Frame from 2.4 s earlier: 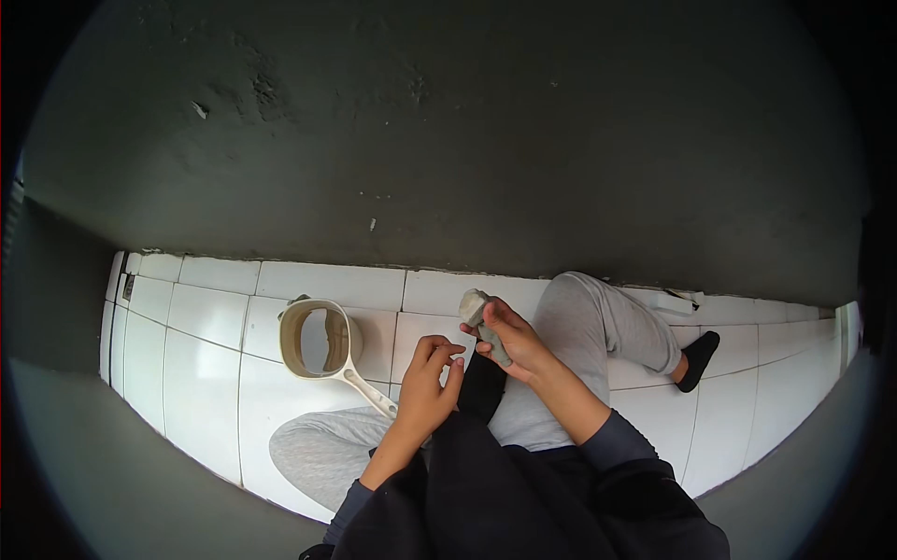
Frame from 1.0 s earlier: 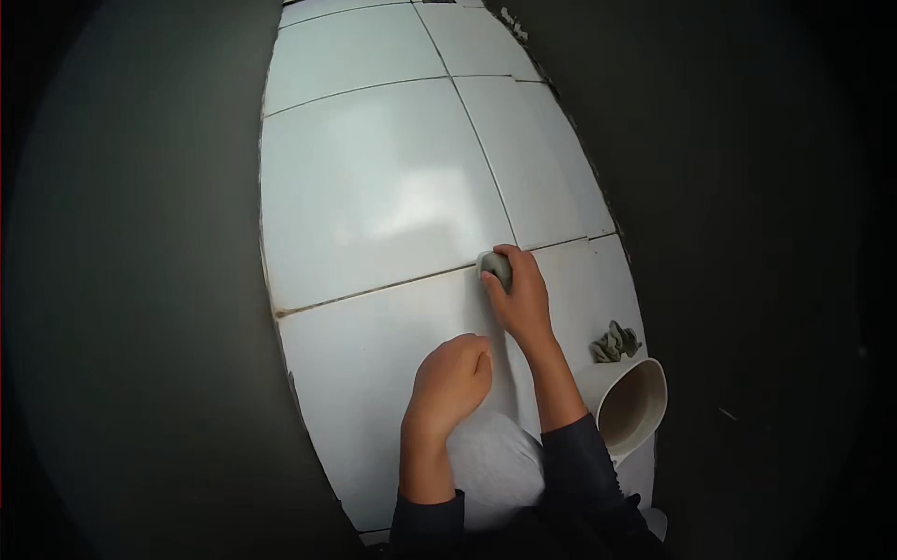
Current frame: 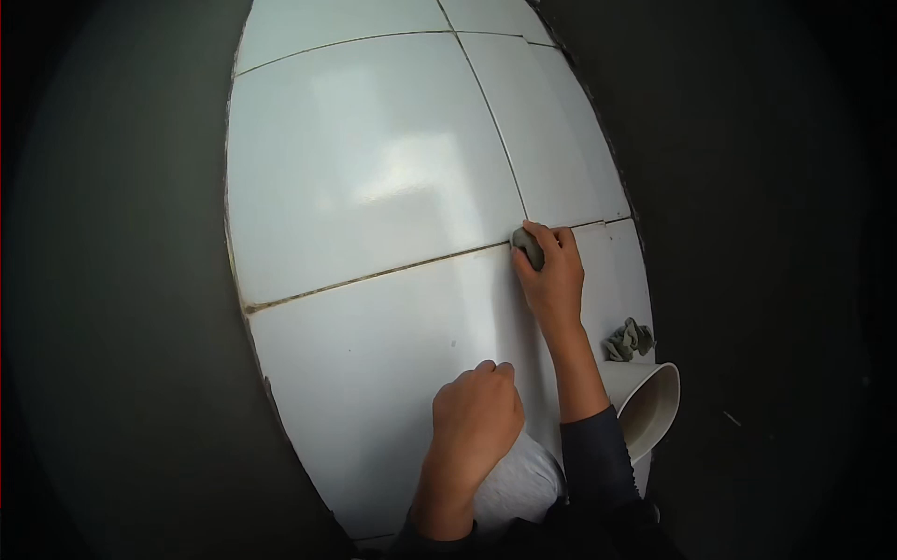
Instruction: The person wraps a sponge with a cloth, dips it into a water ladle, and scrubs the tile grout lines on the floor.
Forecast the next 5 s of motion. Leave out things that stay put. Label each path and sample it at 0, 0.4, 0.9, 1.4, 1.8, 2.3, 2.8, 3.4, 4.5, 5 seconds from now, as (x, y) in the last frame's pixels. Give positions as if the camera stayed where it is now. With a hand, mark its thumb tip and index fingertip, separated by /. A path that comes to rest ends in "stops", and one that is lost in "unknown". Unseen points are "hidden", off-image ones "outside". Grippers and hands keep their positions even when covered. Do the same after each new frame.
sponge wrapped in gray cloth: (527, 246) (529, 241) (480, 254) (524, 235) (540, 261) (524, 244) (500, 254) (533, 246) (528, 244) (519, 245)
left hand: (503, 385)/(497, 395) (503, 384)/(497, 395) (505, 384)/(499, 395) (500, 387)/(494, 399) (500, 385)/(496, 397) (501, 390)/(496, 400) (500, 390)/(495, 403) (499, 393)/(495, 405) (490, 393)/(485, 405) (470, 387)/(468, 401)
right hand: (518, 249)/(526, 223) (521, 248)/(529, 222) (475, 262)/(480, 235) (526, 234)/(521, 218) (552, 248)/(542, 235) (514, 249)/(526, 224) (494, 258)/(502, 232) (520, 251)/(528, 227) (515, 249)/(525, 223) (504, 253)/(511, 229)

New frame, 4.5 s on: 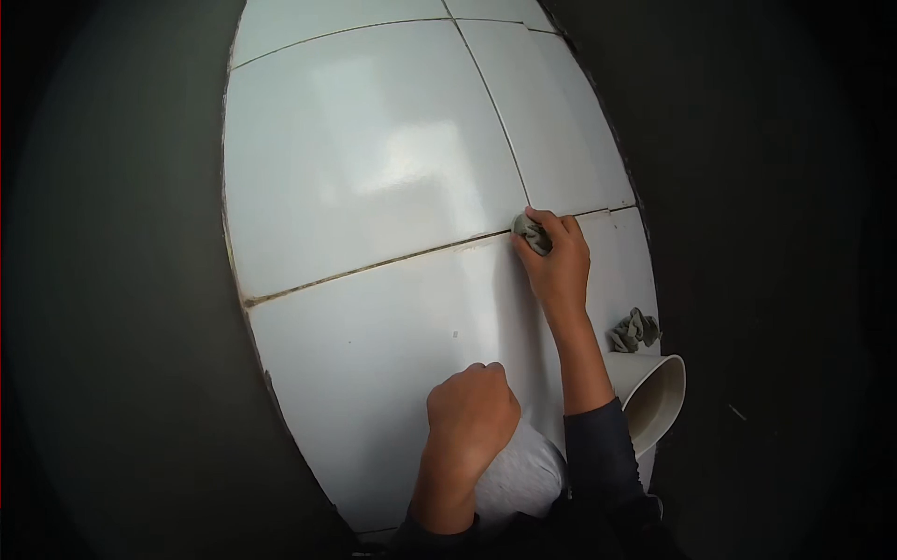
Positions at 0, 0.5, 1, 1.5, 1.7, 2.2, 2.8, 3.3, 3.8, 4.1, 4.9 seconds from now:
sponge wrapped in gray cloth: (531, 232) (521, 233) (468, 246) (440, 256) (521, 234) (540, 232) (443, 251) (426, 255) (398, 263) (529, 230) (426, 258)
left hand: (492, 385)/(487, 398) (472, 380)/(470, 393) (481, 387)/(477, 399) (484, 389)/(480, 403) (480, 389)/(476, 402) (484, 390)/(479, 403) (475, 369)/(475, 385) (477, 350)/(480, 360) (472, 350)/(479, 368) (470, 353)/(479, 372) (479, 351)/(484, 367)
right hand: (518, 237)/(527, 211) (506, 242)/(514, 217) (461, 254)/(465, 224) (439, 262)/(440, 233) (509, 239)/(516, 213) (524, 236)/(530, 213) (436, 261)/(439, 231) (421, 264)/(421, 235) (397, 272)/(389, 246) (515, 235)/(522, 211) (421, 264)/(418, 235)

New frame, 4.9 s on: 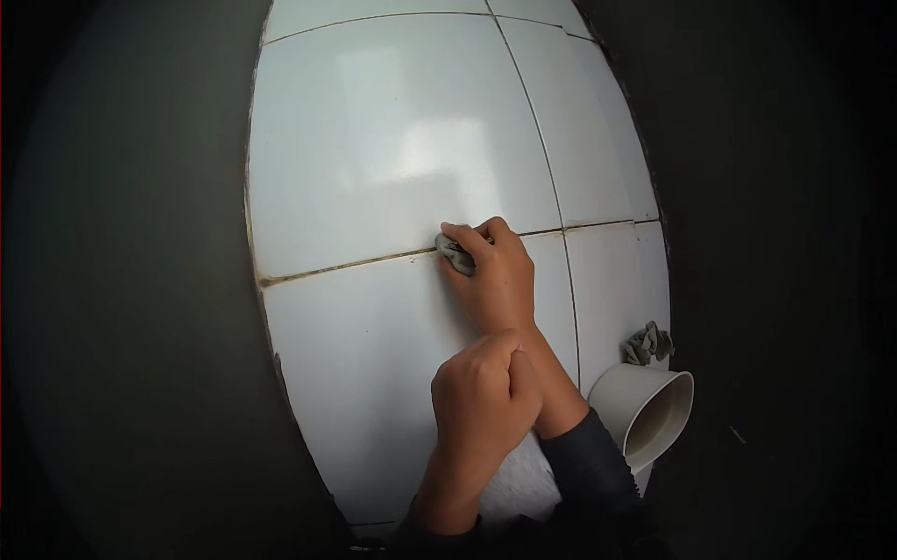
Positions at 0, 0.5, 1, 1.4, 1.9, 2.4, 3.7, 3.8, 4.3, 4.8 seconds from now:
sponge wrapped in gray cloth: (454, 252) (454, 250) (529, 237) (495, 242) (506, 240) (474, 245) (566, 231) (550, 232) (562, 234) (663, 335)
right hand: (449, 258)/(448, 229) (450, 258)/(450, 227) (520, 241)/(527, 216) (486, 250)/(490, 223) (497, 247)/(504, 221) (466, 255)/(468, 225) (553, 236)/(561, 215) (543, 236)/(552, 214) (556, 237)/(563, 214) (676, 337)/(673, 294)

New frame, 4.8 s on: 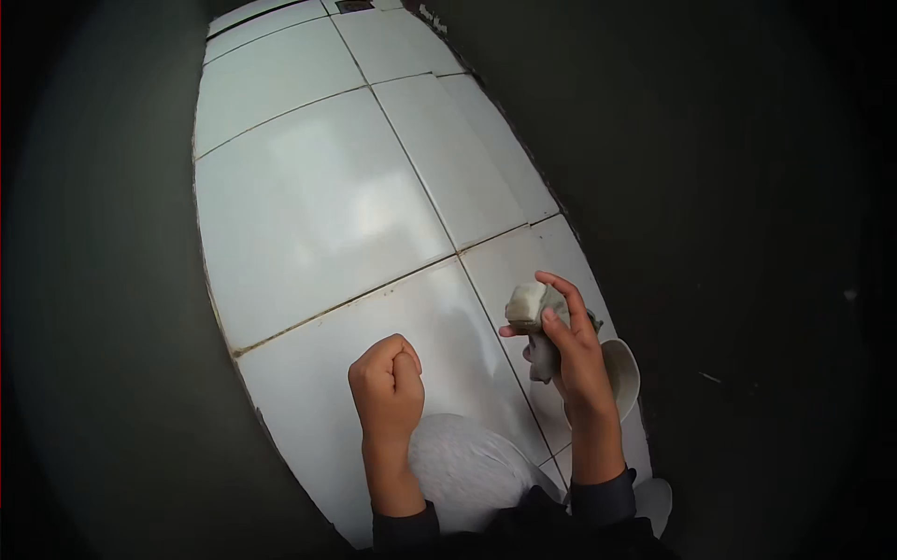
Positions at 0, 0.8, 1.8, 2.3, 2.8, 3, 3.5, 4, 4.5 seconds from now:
sponge wrapped in gray cloth: (533, 312) (609, 395) (354, 302) (357, 294) (350, 297) (305, 319) (321, 309) (323, 310) (328, 306)
left hand: (397, 357)/(407, 374) (397, 380)/(409, 364) (397, 383)/(390, 368) (396, 386)/(391, 389) (397, 387)/(390, 386) (398, 382)/(393, 378) (396, 385)/(390, 389) (399, 383)/(392, 381) (397, 384)/(393, 379)
right hand: (539, 310)/(536, 275) (600, 405)/(609, 381) (351, 311)/(346, 284) (354, 308)/(351, 281) (351, 308)/(346, 284) (312, 330)/(302, 306) (326, 322)/(319, 297) (325, 324)/(319, 296) (333, 318)/(324, 295)

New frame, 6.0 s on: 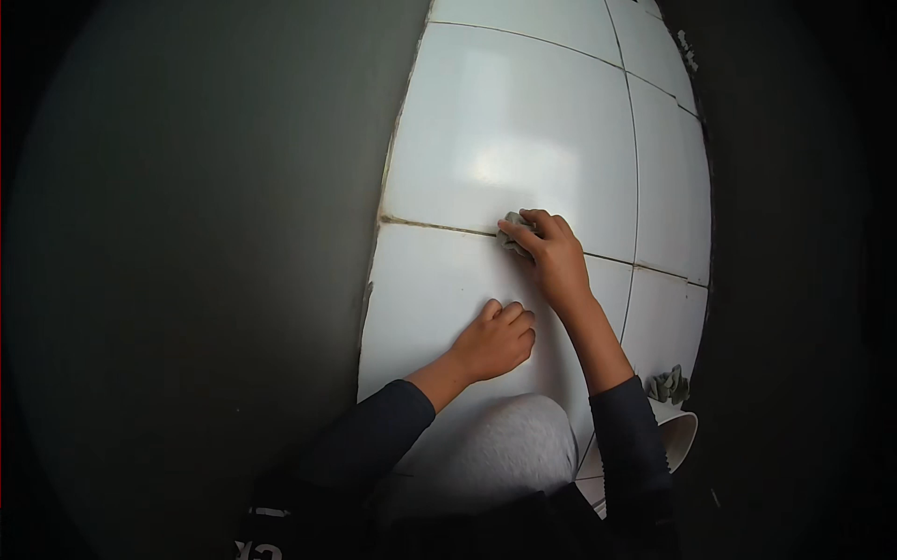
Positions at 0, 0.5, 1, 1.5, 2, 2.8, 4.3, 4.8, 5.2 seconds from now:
sponge wrapped in gray cloth: (516, 232) (536, 235) (542, 238) (552, 241) (554, 242) (427, 222) (488, 229) (499, 231) (436, 222)
left hand: (527, 341)/(516, 339) (524, 344)/(516, 342) (524, 343)/(514, 344) (525, 342)/(515, 341) (524, 341)/(515, 342) (535, 337)/(539, 314) (525, 344)/(519, 340) (526, 344)/(520, 338) (524, 340)/(523, 327)
right hand: (527, 246)/(505, 222) (544, 248)/(528, 231) (552, 253)/(533, 233) (555, 254)/(537, 235) (557, 254)/(540, 238) (441, 235)/(420, 223) (500, 245)/(475, 228) (511, 247)/(488, 230) (448, 236)/(426, 225)

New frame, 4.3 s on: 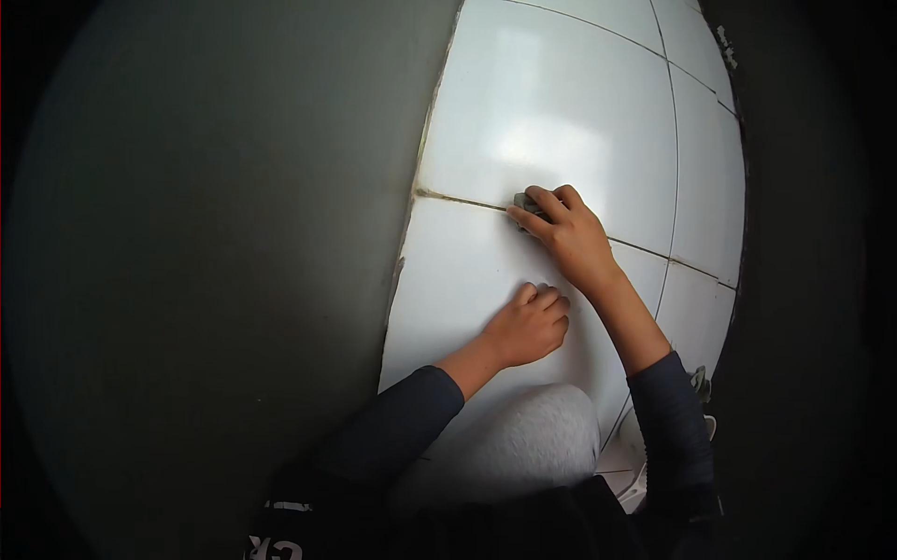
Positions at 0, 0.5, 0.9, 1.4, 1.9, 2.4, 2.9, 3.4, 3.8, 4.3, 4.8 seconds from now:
sponge wrapped in gray cloth: (528, 210) (540, 213) (475, 199) (447, 194) (447, 193) (500, 205) (542, 216) (533, 220) (462, 206) (442, 199) (468, 207)
left hand: (556, 332)/(550, 327) (557, 332)/(552, 325) (556, 327)/(555, 314) (568, 323)/(565, 311) (563, 330)/(564, 310) (556, 330)/(552, 324) (556, 332)/(549, 328) (558, 330)/(549, 327) (564, 328)/(563, 312) stops
right hand: (540, 228)/(516, 208) (552, 231)/(529, 211) (487, 214)/(464, 201) (461, 208)/(441, 193) (459, 207)/(434, 195) (514, 219)/(488, 205) (548, 231)/(523, 211) (552, 234)/(524, 212) (482, 220)/(454, 199) (461, 211)/(436, 193) (480, 221)/(457, 199)

